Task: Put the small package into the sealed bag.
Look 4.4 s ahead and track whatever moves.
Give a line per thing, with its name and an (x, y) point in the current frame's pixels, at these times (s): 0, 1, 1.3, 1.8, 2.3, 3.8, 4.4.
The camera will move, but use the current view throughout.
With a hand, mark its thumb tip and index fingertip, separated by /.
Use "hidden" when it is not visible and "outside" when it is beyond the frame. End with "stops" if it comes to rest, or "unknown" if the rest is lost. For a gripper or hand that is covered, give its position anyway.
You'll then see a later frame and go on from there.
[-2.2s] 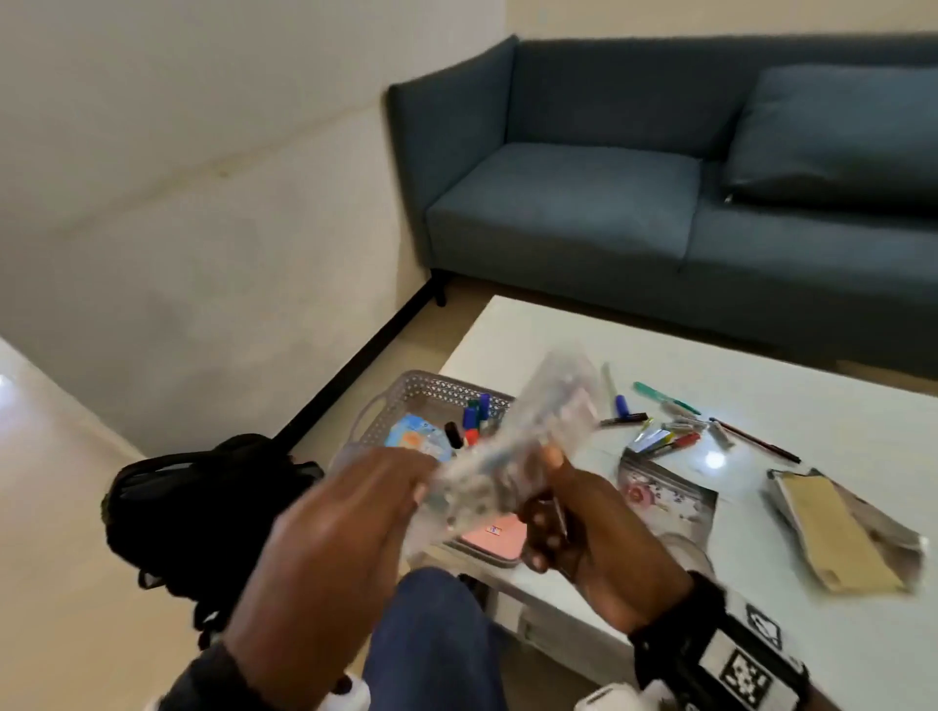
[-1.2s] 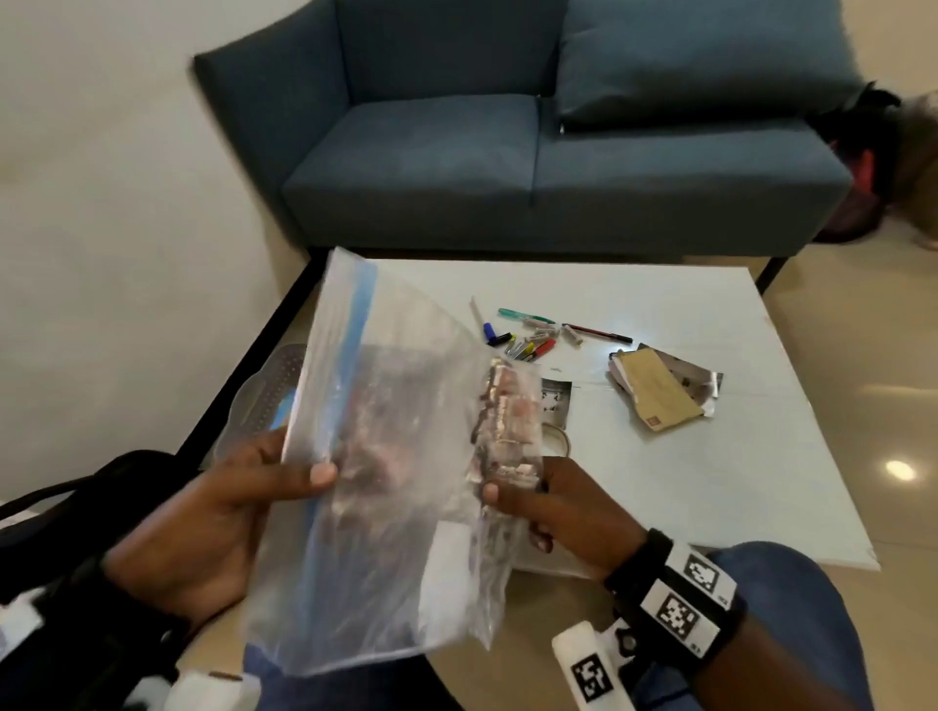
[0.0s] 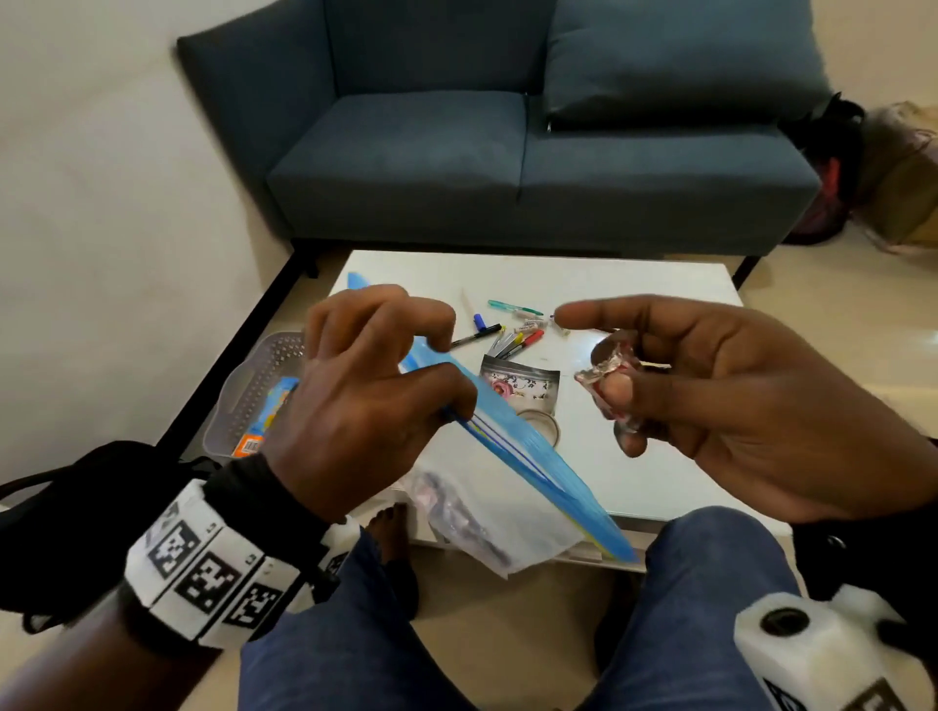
clear zip bag with blue seal: (484, 476) (494, 553) (496, 589) (512, 499) hidden hidden hidden
brown paper pouch: (643, 375) (643, 375) (643, 375) (643, 375) hidden (602, 414) (602, 414)
left hand: (466, 390)/(458, 403) (445, 526)/(453, 526) (408, 614)/(438, 569) (474, 507)/(476, 492) unknown
right hand: (609, 381)/(571, 331) (501, 529)/(477, 515) (531, 604)/(486, 568) (562, 531)/(549, 511) unknown

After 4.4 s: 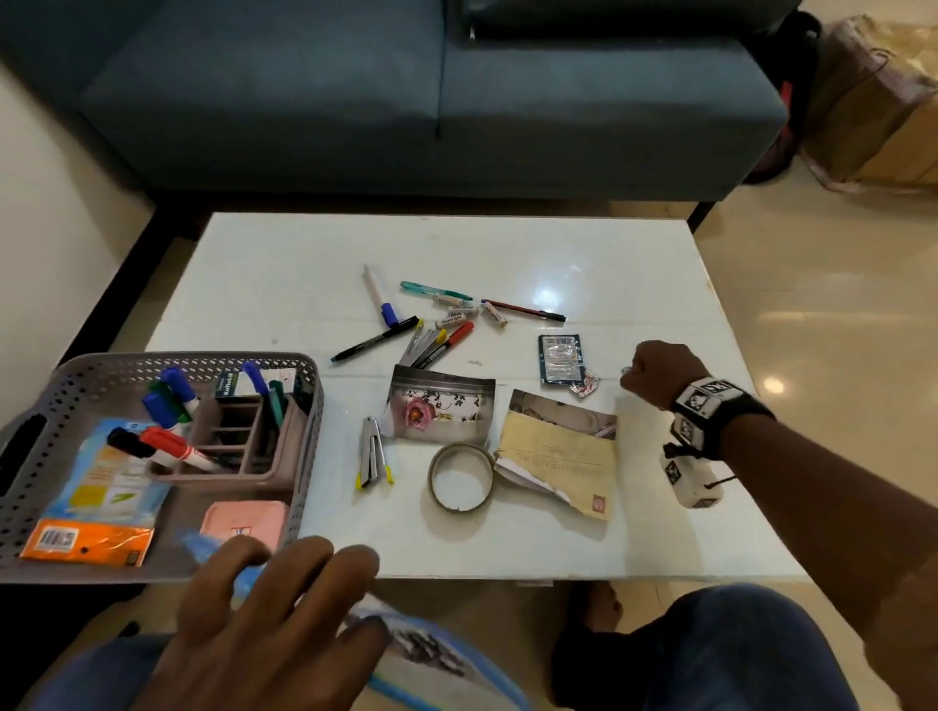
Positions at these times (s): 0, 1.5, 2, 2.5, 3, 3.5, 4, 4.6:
clear zip bag with blue seal: hidden (382, 636) (404, 634) (405, 652) outside outside outside outside
small red and white packet: (583, 387) (583, 387) (569, 370) (390, 590) hidden hidden hidden hidden

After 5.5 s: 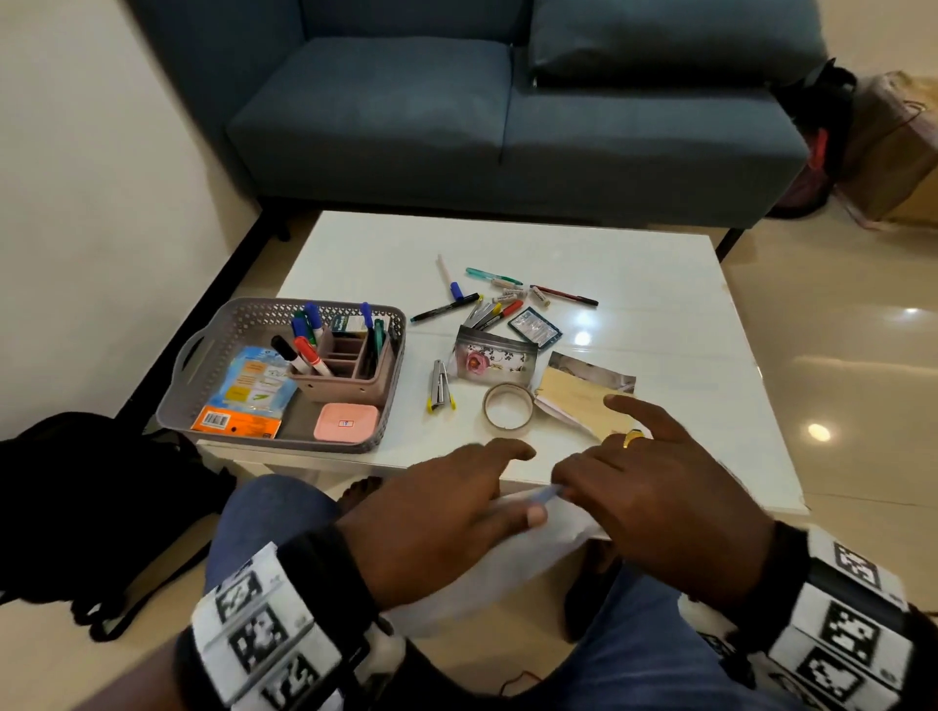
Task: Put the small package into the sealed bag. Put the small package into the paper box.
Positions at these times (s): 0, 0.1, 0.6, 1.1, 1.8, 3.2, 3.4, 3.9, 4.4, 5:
clear zip bag with blue seal: (513, 554) (532, 544) (479, 550) (502, 564) (332, 493) (254, 347) (268, 351) (273, 371) (268, 359) (284, 353)
left hand: (540, 505)/(543, 463) (506, 522)/(522, 469) (483, 503)/(494, 448) (515, 532)/(497, 527) (310, 490)/(330, 427) (232, 403)/(245, 375) (268, 424)/(271, 387) (280, 403)/(262, 363) (245, 388)/(249, 348) (292, 404)/(291, 384)
right hand: (590, 507)/(571, 492) (574, 500)/(578, 504) (558, 577)/(508, 526) (543, 615)/(502, 504) (410, 486)/(356, 411) (345, 281)/(345, 285) (379, 304)/(372, 304) (385, 326)/(376, 320) stops

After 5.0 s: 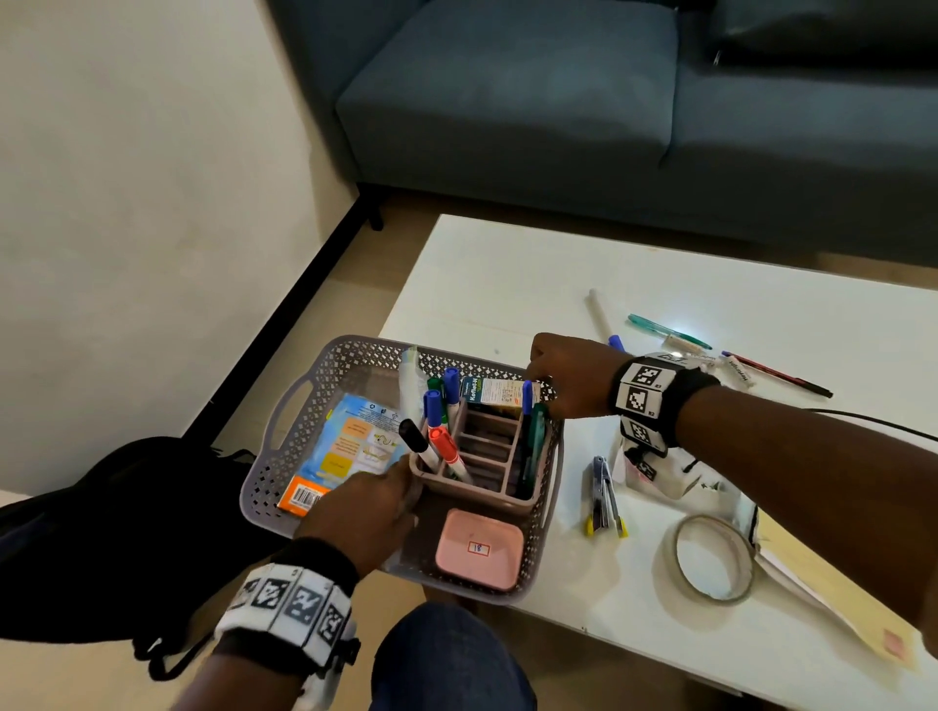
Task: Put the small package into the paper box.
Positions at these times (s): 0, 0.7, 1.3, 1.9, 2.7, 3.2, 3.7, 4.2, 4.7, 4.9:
clear zip bag with blue seal: (407, 425) (391, 491) stops
teal and yellow lozenge sachet: (742, 426) (742, 426) (742, 426) (742, 426) (736, 419) outside hidden hidden outside outside
Koflet-H paper box: (500, 391) (709, 497) outside outside (799, 655) outside outside outside outside outside
left hand: (414, 502)/(411, 466) (717, 504)/(668, 447) outside outside outside/(759, 584) outside/(870, 659) outside outside outside outside
right hand: (544, 406)/(535, 391) (744, 561)/(707, 513) outside (868, 521)/(834, 524) (756, 431)/(759, 409) outside unknown

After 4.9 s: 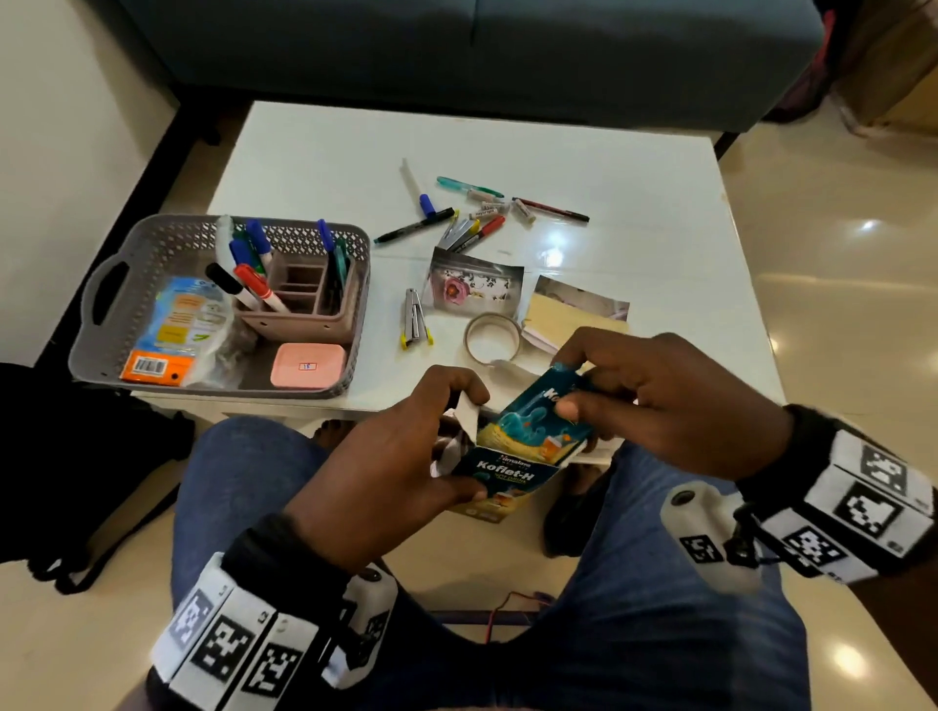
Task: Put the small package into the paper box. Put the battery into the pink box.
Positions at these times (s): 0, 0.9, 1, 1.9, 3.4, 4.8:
clear zip bag with blue seal: (223, 337) (223, 337) (223, 337) (223, 337) (198, 314) (219, 323)
teal and yellow lozenge sachet: (539, 421) (516, 398) (520, 395) hidden hidden hidden
Koflet-H paper box: (501, 474) (519, 445) (516, 436) (526, 460) (281, 142) (309, 247)
pink box lid: (308, 365) (308, 365) (308, 365) (308, 365) (308, 365) (288, 359)
left hand: (486, 492)/(486, 405) (506, 477)/(472, 377) (511, 476)/(484, 389) (518, 485)/(497, 386) (175, 316)/(143, 270) (288, 360)/(293, 366)
right hand: (560, 400)/(559, 384) (559, 397)/(530, 383) (588, 370)/(580, 340) (575, 379)/(572, 366) (302, 147)/(271, 81) (301, 384)/(299, 370)

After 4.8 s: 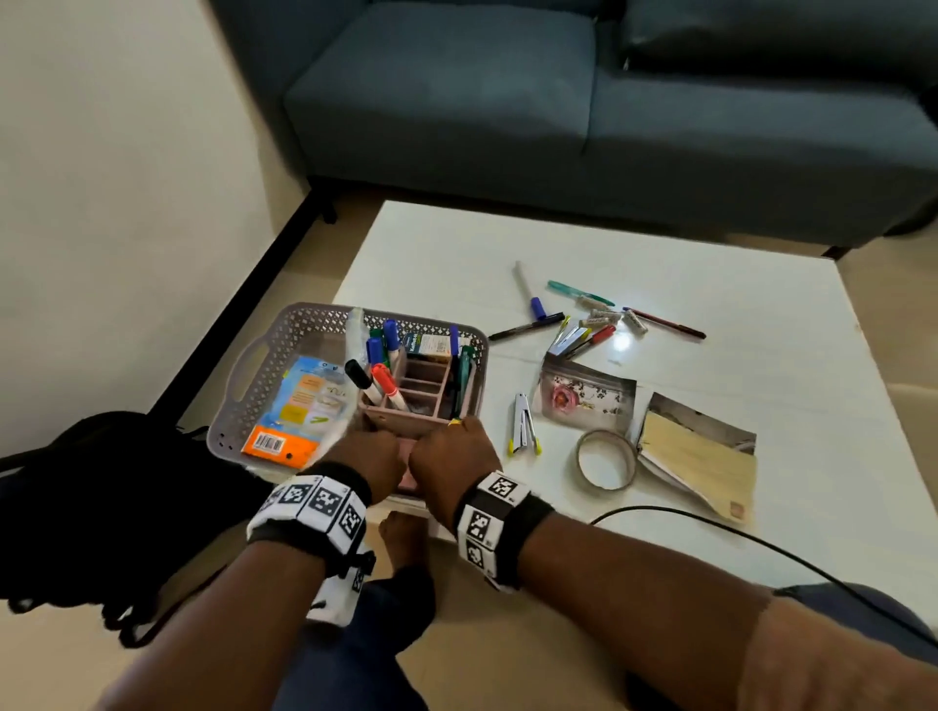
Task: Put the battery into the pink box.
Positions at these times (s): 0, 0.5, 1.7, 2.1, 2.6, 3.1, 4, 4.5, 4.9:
small clear battery box: (406, 466) (406, 452) (584, 452) (594, 457) (581, 449) (561, 400) (574, 403) (572, 399) (567, 390)
pink box lid: (406, 460) (407, 448) (607, 451) (679, 430) (718, 463) (700, 454) stops
white battery: (633, 321) (633, 321) (633, 321) (633, 321) (633, 321) (633, 315) (655, 303) hidden hidden
white battery: (604, 314) (604, 314) (604, 314) (604, 314) (604, 314) (604, 314) (604, 314) (606, 315) (597, 355)
left hand: (402, 458)/(402, 462) (382, 451)/(395, 452) (537, 426)/(589, 422) (539, 420)/(600, 414) (535, 404)/(605, 412) (522, 365)/(587, 370) (532, 366)/(587, 370) (532, 363)/(588, 368) (520, 366)/(575, 361)
right hand: (420, 493)/(420, 478) (419, 458)/(426, 440) (603, 491)/(608, 461) (675, 430)/(707, 495) (740, 444)/(734, 449) (634, 323)/(646, 322) (627, 300)/(622, 303) (618, 318)/(614, 313) (605, 356)/(601, 345)

